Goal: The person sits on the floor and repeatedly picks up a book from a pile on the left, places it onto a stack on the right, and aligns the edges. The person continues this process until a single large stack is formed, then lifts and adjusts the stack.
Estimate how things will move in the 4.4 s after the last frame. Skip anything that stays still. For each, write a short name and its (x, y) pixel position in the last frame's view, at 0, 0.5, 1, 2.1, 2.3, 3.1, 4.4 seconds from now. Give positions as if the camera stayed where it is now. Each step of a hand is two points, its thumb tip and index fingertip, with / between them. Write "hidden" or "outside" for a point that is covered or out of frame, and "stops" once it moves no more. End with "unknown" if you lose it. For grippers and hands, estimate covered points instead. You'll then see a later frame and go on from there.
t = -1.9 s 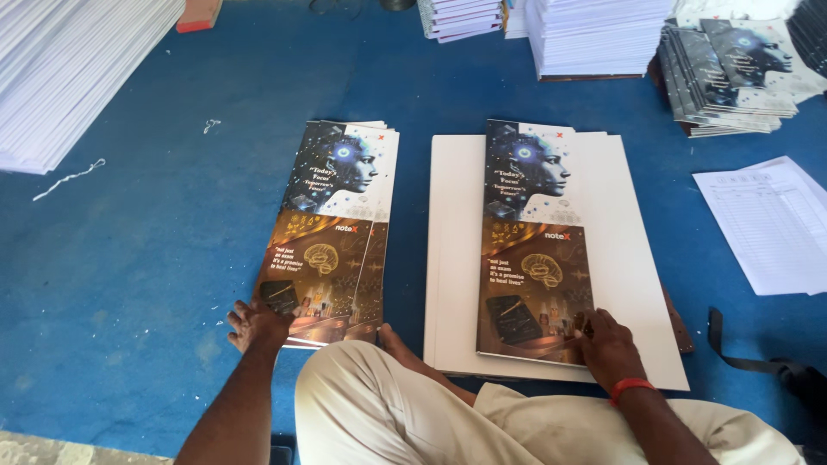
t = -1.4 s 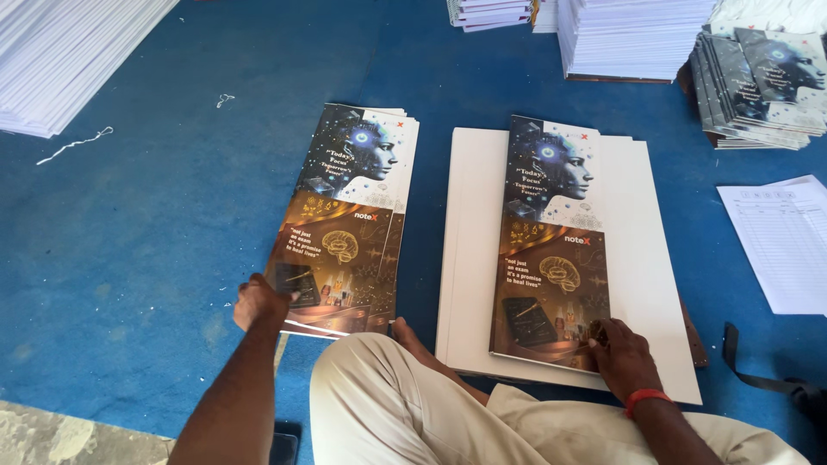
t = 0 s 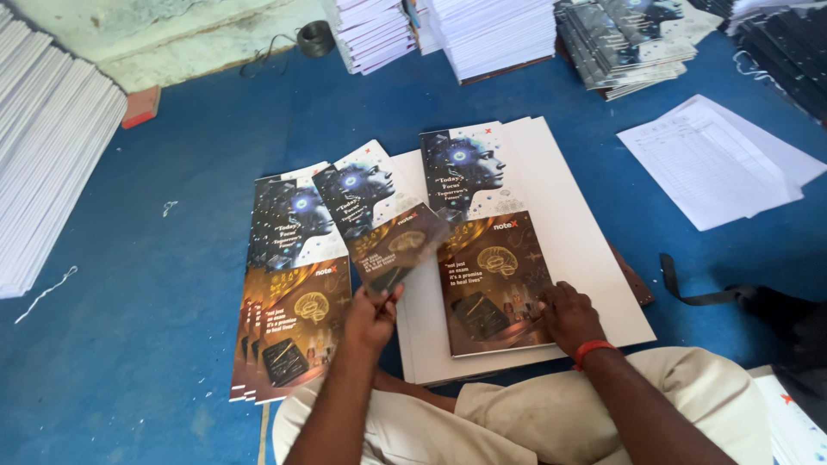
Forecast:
noteX book with blue and brown cover: (381, 222) (431, 214) (473, 229) (479, 227) stops
left hand: (380, 292)/(378, 279) (409, 300)/(395, 273) (445, 318)/(435, 292) (458, 323)/(439, 295) (456, 315)/(438, 295) (306, 374)/(267, 355) (283, 361)/(248, 350)
right hand: (543, 305)/(544, 294) (546, 303)/(547, 291) (560, 291)/(559, 283) (540, 306)/(549, 277) (539, 315)/(546, 281) stops

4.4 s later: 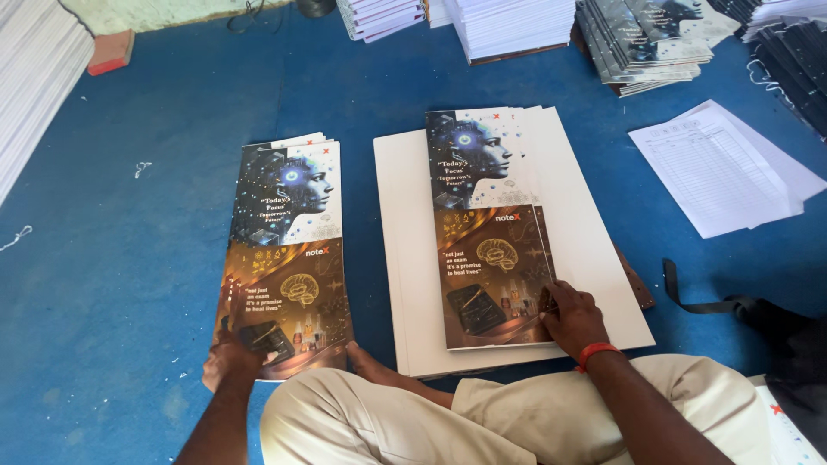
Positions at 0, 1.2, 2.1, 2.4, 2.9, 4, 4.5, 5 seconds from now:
noteX book with blue and brown cover: (287, 252) (426, 206) (479, 218) (489, 223) (481, 219) (491, 217) stops
left hand: (268, 351)/(230, 337) (408, 288)/(401, 277) (448, 316)/(429, 286) (457, 319)/(438, 288) (449, 318)/(433, 288) (364, 295)/(347, 269) (283, 344)/(243, 320) (295, 336)/(241, 321)

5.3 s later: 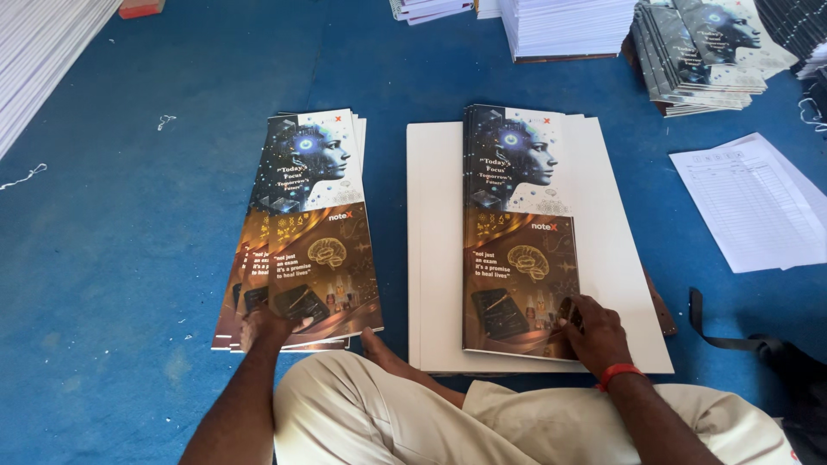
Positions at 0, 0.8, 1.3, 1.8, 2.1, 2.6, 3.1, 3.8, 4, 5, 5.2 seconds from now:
noteX book with blue and brown cover: (314, 217) (395, 185) (471, 227) (516, 235) (511, 231) (520, 234) stops
noteX book with blue and brown cover: hidden (300, 224) (300, 224) (300, 224) (300, 224) (300, 224) (300, 224) (292, 217) (289, 218) (447, 123) (493, 176)
left hand: (305, 320)/(262, 303) (344, 226)/(341, 205) (461, 319)/(449, 291) (478, 322)/(464, 290) (478, 320)/(459, 289) (443, 291)/(431, 270) (351, 259)/(342, 250) (271, 321)/(210, 311) (264, 316)/(220, 302) (398, 244)/(386, 211) (442, 278)/(431, 247)
right hand: (564, 322)/(573, 297) (559, 319)/(564, 306) (573, 306)/(570, 308) (554, 323)/(567, 300) (547, 338)/(566, 294) (551, 330)/(568, 293) (555, 331)/(571, 294) (554, 326)/(568, 291) (553, 327)/(567, 293) (559, 322)/(569, 299) (563, 316)/(571, 298)

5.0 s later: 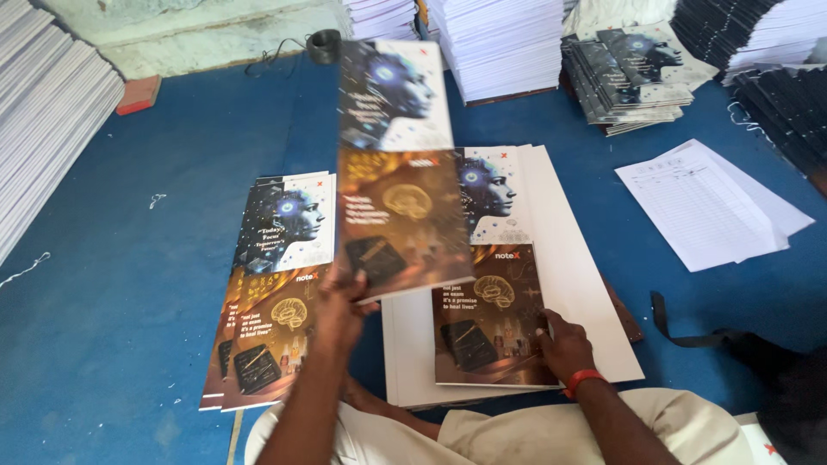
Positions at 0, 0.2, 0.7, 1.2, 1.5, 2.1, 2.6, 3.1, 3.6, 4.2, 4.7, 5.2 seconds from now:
noteX book with blue and brown cover: (401, 161) (453, 203) (487, 255) (486, 252) (488, 249) (488, 249) (488, 249) (488, 249) (488, 249) (488, 249) hidden hidden
noteX book with blue and brown cover: (284, 278) (284, 278) (284, 278) (284, 278) (284, 278) (284, 278) (278, 273) (284, 274) (302, 228) (434, 256) (483, 254) (482, 253)
left hand: (364, 276)/(351, 247) (413, 304)/(400, 276) (445, 351)/(431, 341) (456, 359)/(432, 341) (432, 338)/(417, 339) (279, 337)/(251, 328) (273, 373)/(228, 357) (273, 365)/(239, 356) (252, 278)/(254, 261) (427, 333)/(425, 324) (444, 340)/(437, 328) (453, 342)/(440, 329)
right hand: (538, 333)/(545, 309) (541, 326)/(547, 308) (532, 330)/(543, 306) (522, 345)/(536, 302) (531, 340)/(541, 303) (532, 335)/(538, 303) (532, 334)/(536, 303) (533, 337)/(539, 305) (530, 338)/(539, 308) (541, 317)/(543, 304) (530, 328)/(544, 303) (516, 353)/(517, 308)

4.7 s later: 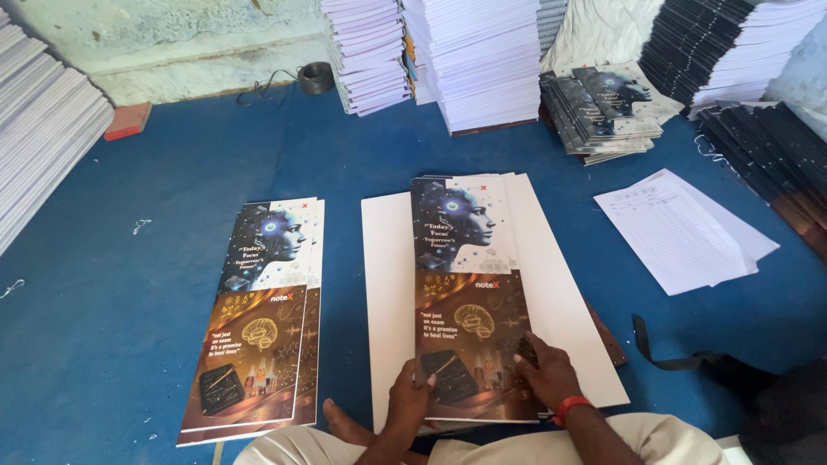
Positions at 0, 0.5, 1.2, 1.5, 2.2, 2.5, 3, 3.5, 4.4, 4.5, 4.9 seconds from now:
noteX book with blue and brown cover: (258, 302) (258, 302) (258, 302) (258, 302) (249, 300) (251, 301) (265, 260) (368, 194) (453, 277) stops
left hand: (430, 373)/(423, 360) (439, 375)/(426, 362) (330, 340)/(324, 330) (270, 376)/(261, 366) (243, 401)/(186, 394) (239, 399)/(208, 388) (237, 331)/(234, 310) (337, 298)/(328, 266) (424, 367)/(411, 343) stops
right hand: (517, 359)/(529, 333) (502, 386)/(503, 339) (506, 387)/(502, 343) (506, 387)/(503, 345) (505, 381)/(507, 342) (507, 383)/(506, 343) (505, 388)/(505, 345) (506, 383)/(503, 346) (510, 371)/(516, 346) (511, 376)/(517, 346) (516, 379)/(521, 349)

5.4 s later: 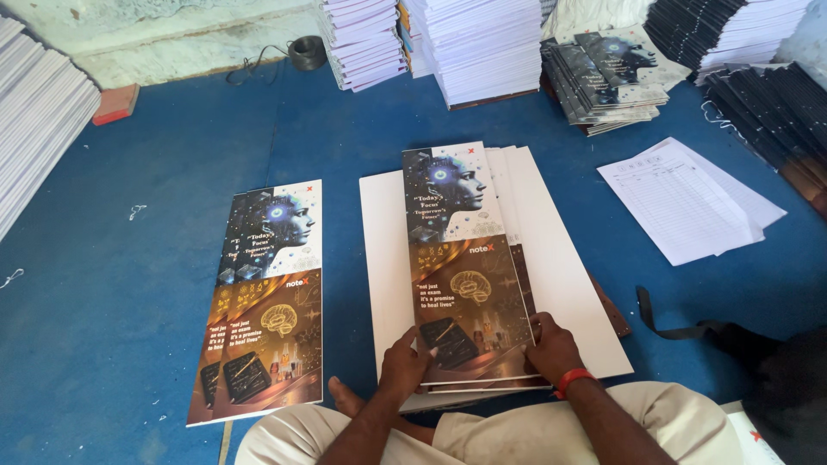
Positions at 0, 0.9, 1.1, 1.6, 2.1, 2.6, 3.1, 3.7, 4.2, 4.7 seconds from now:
left hand: (434, 352)/(427, 331) (434, 362)/(422, 353) (434, 362)/(423, 357) (434, 364)/(422, 362) (435, 355)/(426, 362) (438, 357)/(425, 342) (436, 361)/(419, 330) (436, 363)/(414, 329) (438, 363)/(423, 341) (434, 353)/(423, 336)
right hand: (524, 346)/(531, 322) (529, 355)/(542, 345) (530, 352)/(541, 341) (531, 350)/(542, 336) stops

